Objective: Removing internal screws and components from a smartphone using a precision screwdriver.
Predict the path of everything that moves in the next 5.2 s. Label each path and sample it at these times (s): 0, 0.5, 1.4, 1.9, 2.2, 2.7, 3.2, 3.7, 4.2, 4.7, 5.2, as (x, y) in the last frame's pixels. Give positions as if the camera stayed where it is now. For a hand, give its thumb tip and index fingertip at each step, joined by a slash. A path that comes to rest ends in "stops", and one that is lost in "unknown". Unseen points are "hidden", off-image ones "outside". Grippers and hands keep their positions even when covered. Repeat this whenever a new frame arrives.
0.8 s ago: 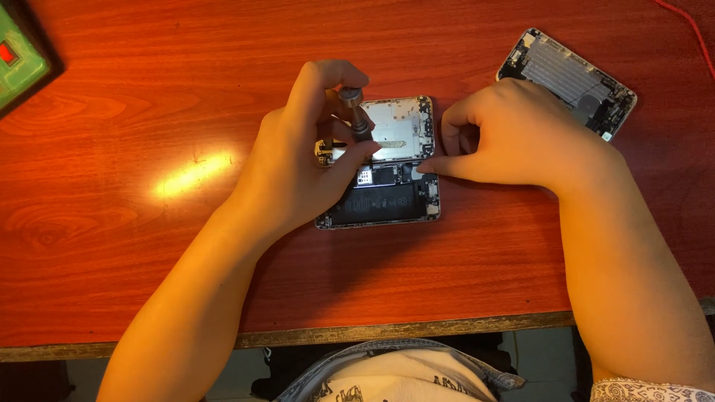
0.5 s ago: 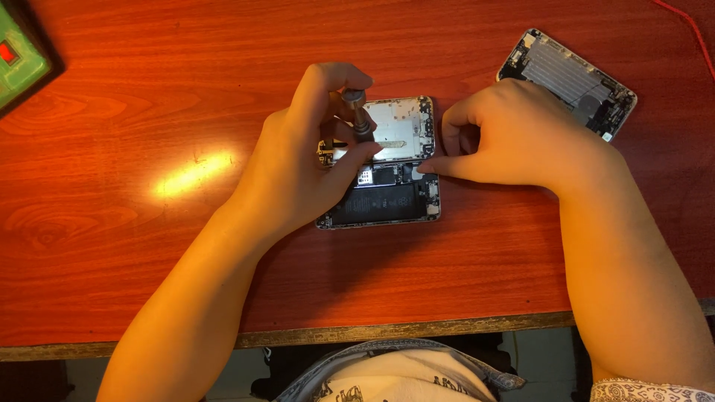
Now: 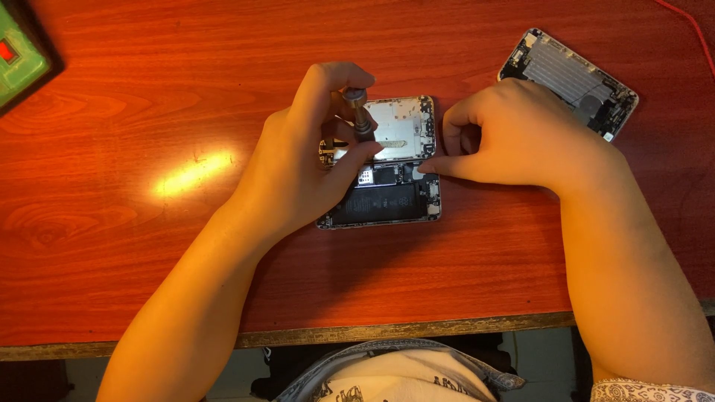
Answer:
metal precision screwdriver: (362, 119) (370, 130) hidden hidden hidden (371, 145) (373, 144) (376, 144) (378, 143) (373, 155) (374, 154)
left hand: (373, 151)/(364, 88) (374, 158)/(377, 98) (383, 149)/(377, 131) (395, 153)/(379, 154) (381, 159)/(398, 161) (373, 163)/(379, 110) (409, 155)/(393, 154) (408, 155)/(393, 156) (381, 158)/(397, 107) (371, 164)/(385, 126) (379, 153)/(383, 166)
right hand: (429, 172)/(469, 165) (425, 171)/(469, 165) (424, 172)/(472, 167) (428, 177)/(470, 171) (434, 224)/(468, 200) (422, 230)/(469, 196) (424, 232)/(468, 201) (423, 230)/(468, 200) (425, 230)/(466, 196) (420, 229)/(465, 197) (420, 229)/(460, 194)

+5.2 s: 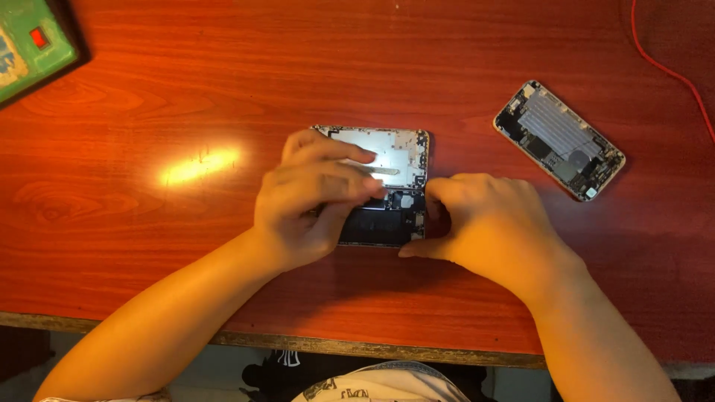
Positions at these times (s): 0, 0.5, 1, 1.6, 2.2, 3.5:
metal precision screwdriver: (363, 181) (363, 180) (364, 179) (344, 130) (353, 131) (365, 159)
left hand: (365, 184)/(367, 197) (368, 184)/(376, 193) (380, 198)/(383, 146) (358, 149)/(329, 91) (365, 152)/(344, 93) (376, 181)/(352, 123)
right hand: (402, 255)/(444, 228) (407, 256)/(440, 228) (406, 256)/(448, 234) (422, 198)/(447, 201) (411, 180)/(408, 175) (422, 167)/(423, 157)

